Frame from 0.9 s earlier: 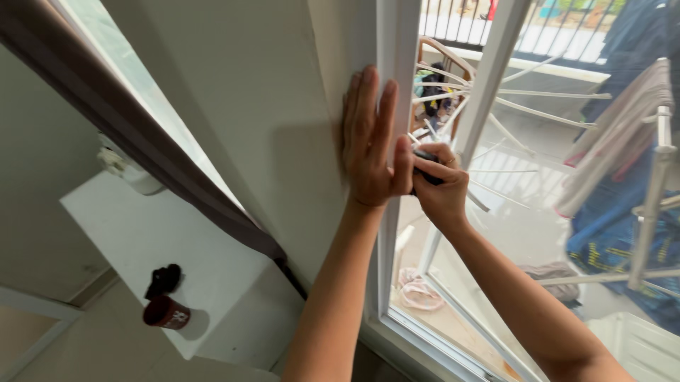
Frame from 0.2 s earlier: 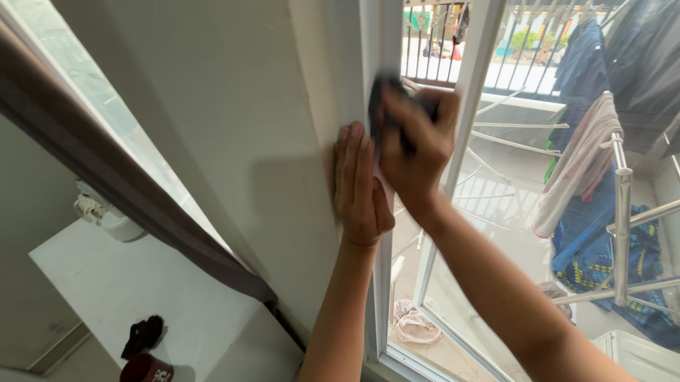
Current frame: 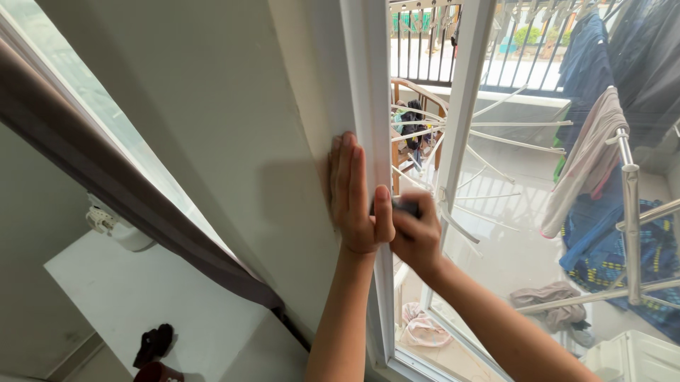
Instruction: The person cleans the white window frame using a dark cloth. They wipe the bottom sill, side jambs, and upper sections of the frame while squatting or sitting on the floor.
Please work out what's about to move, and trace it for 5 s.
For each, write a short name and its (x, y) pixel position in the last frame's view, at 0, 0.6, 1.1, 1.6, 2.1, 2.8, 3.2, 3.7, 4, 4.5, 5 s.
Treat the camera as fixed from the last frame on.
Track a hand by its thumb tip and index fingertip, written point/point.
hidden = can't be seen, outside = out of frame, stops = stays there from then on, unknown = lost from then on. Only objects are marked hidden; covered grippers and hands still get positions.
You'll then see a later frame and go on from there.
dark grey cloth: (405, 209) (397, 150) (404, 221) (405, 247) (400, 179) (405, 177) (418, 263) (415, 260) (415, 271) (418, 292) (413, 258)
left hand: (375, 189)/(355, 148) (380, 183)/(357, 146) (384, 183)/(360, 147) (387, 220)/(370, 191) (385, 215)/(367, 188) (389, 216)/(367, 188) (394, 217)/(376, 186) (392, 217)/(371, 186) (393, 216)/(372, 184) (415, 238)/(390, 218) (407, 235)/(386, 216)
right hand: (384, 217)/(385, 212) (396, 173)/(396, 144) (418, 219)/(403, 201) (405, 258)/(404, 242) (409, 190)/(406, 173) (413, 187)/(410, 169) (419, 269)/(415, 253) (420, 268)/(417, 259) (422, 274)/(416, 262) (425, 300)/(418, 288) (420, 269)/(415, 261)

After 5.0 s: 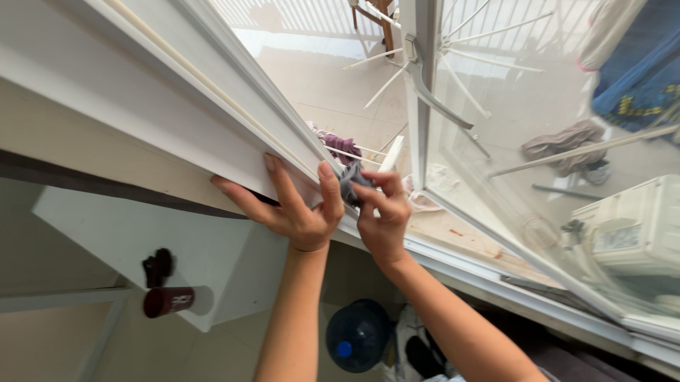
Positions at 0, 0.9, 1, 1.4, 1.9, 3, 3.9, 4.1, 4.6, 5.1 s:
dark grey cloth: (354, 184) (334, 170) (322, 127) (322, 148) (298, 114) outside (310, 163) (244, 25) (249, 44) (287, 108)
left hand: (318, 171)/(267, 158) (243, 162)/(180, 118) (230, 146)/(165, 93) (226, 138)/(160, 84) (222, 142)/(163, 87) (210, 138)/(159, 81) (207, 132)/(152, 74) (206, 134)/(156, 74) (203, 130)/(152, 70) (204, 129)/(153, 70)
right hand: (365, 195)/(355, 188) (330, 167)/(329, 142) (320, 137)/(332, 101) (312, 148)/(310, 120) (290, 116)/(291, 94) outside (304, 154)/(299, 143) (233, 18)/outside (237, 30)/(233, 12) (282, 102)/(283, 72)

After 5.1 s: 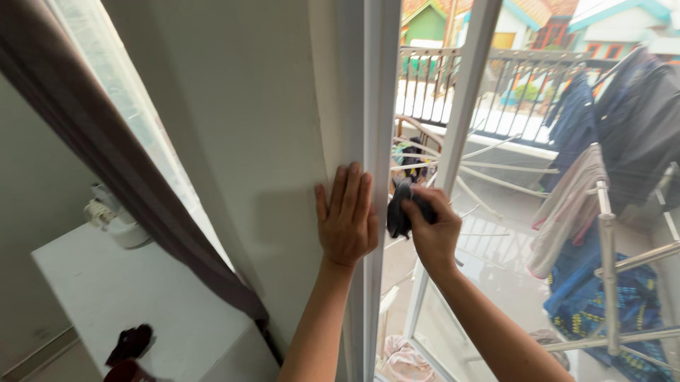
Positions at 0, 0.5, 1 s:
dark grey cloth: (405, 208) (399, 41) (390, 186)
right hand: (403, 204)/(410, 191) (394, 31)/(416, 29) (388, 177)/(399, 170)

